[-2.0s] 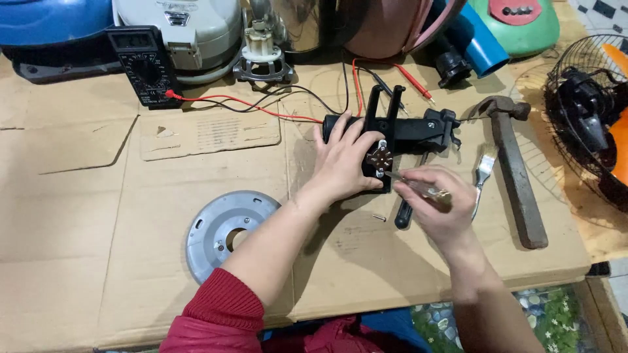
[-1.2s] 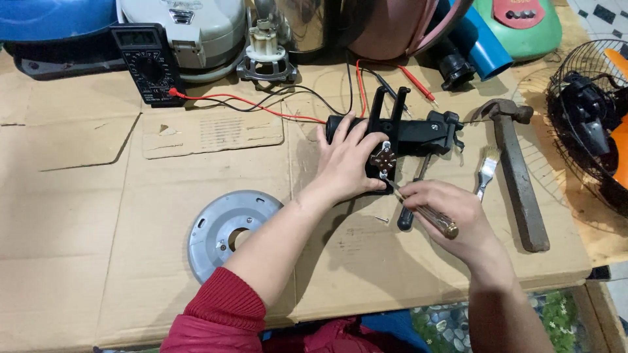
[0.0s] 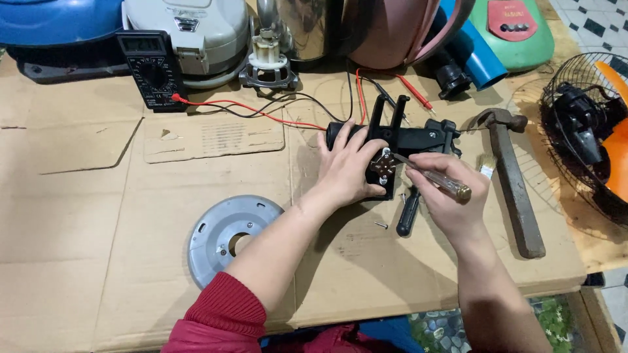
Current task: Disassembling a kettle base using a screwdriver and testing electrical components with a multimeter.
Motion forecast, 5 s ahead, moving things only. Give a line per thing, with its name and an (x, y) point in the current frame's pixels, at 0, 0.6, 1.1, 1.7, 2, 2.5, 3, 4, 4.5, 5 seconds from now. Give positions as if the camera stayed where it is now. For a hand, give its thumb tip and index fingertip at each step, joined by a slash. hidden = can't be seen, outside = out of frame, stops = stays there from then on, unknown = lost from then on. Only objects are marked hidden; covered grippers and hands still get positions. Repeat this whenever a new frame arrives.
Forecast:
clear-handled tester screwdriver: (433, 176) (432, 168) (432, 163) (434, 159) (433, 157) (434, 146) (438, 179) (426, 156) (438, 169) (431, 171)
right hand: (405, 167)/(415, 164) (405, 160)/(418, 155) (403, 155)/(416, 150) (404, 154)/(412, 150) (403, 154)/(411, 148) (402, 142)/(416, 142) (406, 177)/(409, 169) (396, 158)/(398, 148) (408, 160)/(416, 155) (414, 170)/(407, 170)

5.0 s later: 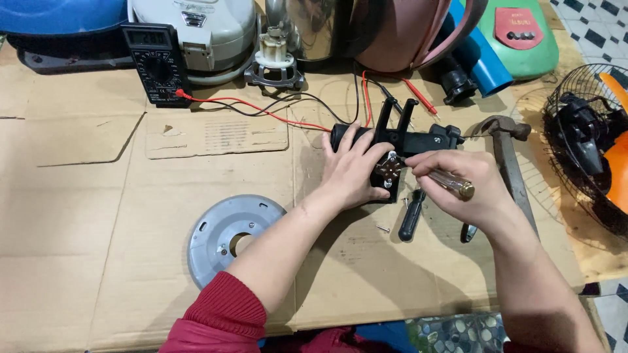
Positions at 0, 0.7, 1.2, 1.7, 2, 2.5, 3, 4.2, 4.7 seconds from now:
clear-handled tester screwdriver: (439, 176) (435, 163) (454, 185) (443, 187) (438, 197) (441, 184) (447, 207) (467, 210) (470, 244)
right hand: (421, 175)/(414, 175) (402, 160)/(402, 152) (426, 181)/(427, 174) (411, 182)/(419, 176) (418, 184)/(414, 189) (414, 181)/(415, 175) (417, 200)/(426, 194) (440, 199)/(452, 190) (449, 239)/(456, 233)

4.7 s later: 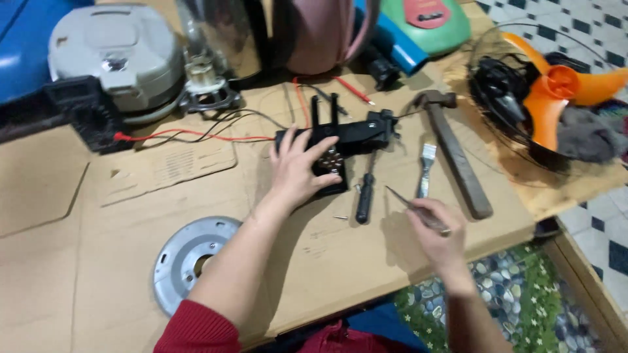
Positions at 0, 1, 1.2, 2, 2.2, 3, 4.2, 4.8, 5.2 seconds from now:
clear-handled tester screwdriver: (420, 212) (392, 219) stops
small paintbrush: (426, 171) (420, 170) (421, 172) (430, 137) (393, 161) (398, 163) stops
black multimeter probe: (328, 99) (328, 99) (328, 99) (328, 99) (328, 99) hidden (325, 126) stops
right hand: (403, 212)/(407, 205) (422, 191)/(416, 186) (414, 187)/(424, 183) (420, 139)/(429, 130) (397, 162)/(393, 136) (358, 106)/(362, 103) (323, 154)/(322, 139) (326, 149)/(324, 136) (324, 149)/(323, 137)

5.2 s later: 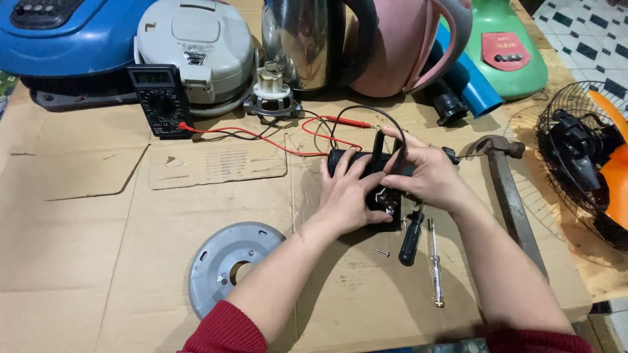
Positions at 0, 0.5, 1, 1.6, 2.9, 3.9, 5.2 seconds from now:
black multimeter probe: (394, 163) (401, 160) (412, 153) (406, 156) (427, 151) (432, 166) (440, 173)
right hand: (384, 182)/(385, 170) (386, 178)/(389, 165) (393, 170)/(397, 161) (388, 172)/(391, 161) (398, 154)/(406, 148) (407, 164)/(413, 158) (412, 173)/(418, 169)

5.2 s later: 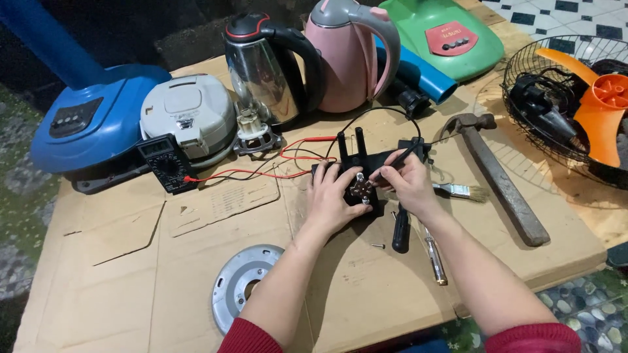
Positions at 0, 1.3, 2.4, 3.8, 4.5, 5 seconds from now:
black multimeter probe: (397, 160) (395, 174) (394, 175) (394, 184) stops
right hand: (380, 167)/(385, 162) (372, 190)/(377, 183) (370, 187)/(374, 183) (372, 193)/(376, 190) stops

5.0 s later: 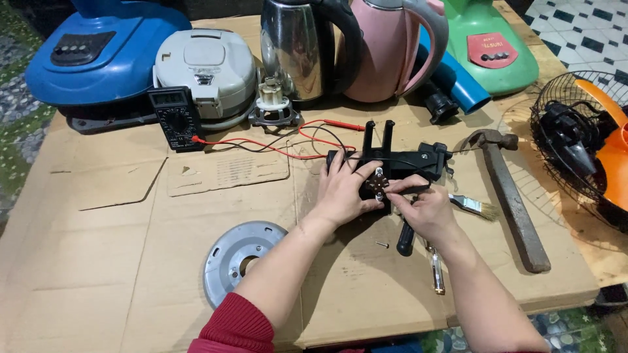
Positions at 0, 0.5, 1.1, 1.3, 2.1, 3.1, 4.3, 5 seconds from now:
black multimeter probe: (413, 189) (409, 185) (380, 73) (362, 89) (307, 142) stops
red multimeter probe: (345, 125) (345, 125) (345, 125) (345, 125) (419, 123) (400, 165) (414, 207) (415, 213)
right hand: (388, 192)/(393, 190) (394, 187)/(396, 185) (395, 78)/(392, 70) (421, 105)/(425, 100) (436, 129)/(443, 123) (379, 179)/(386, 172) (386, 200)/(391, 199) (386, 203)/(391, 201)

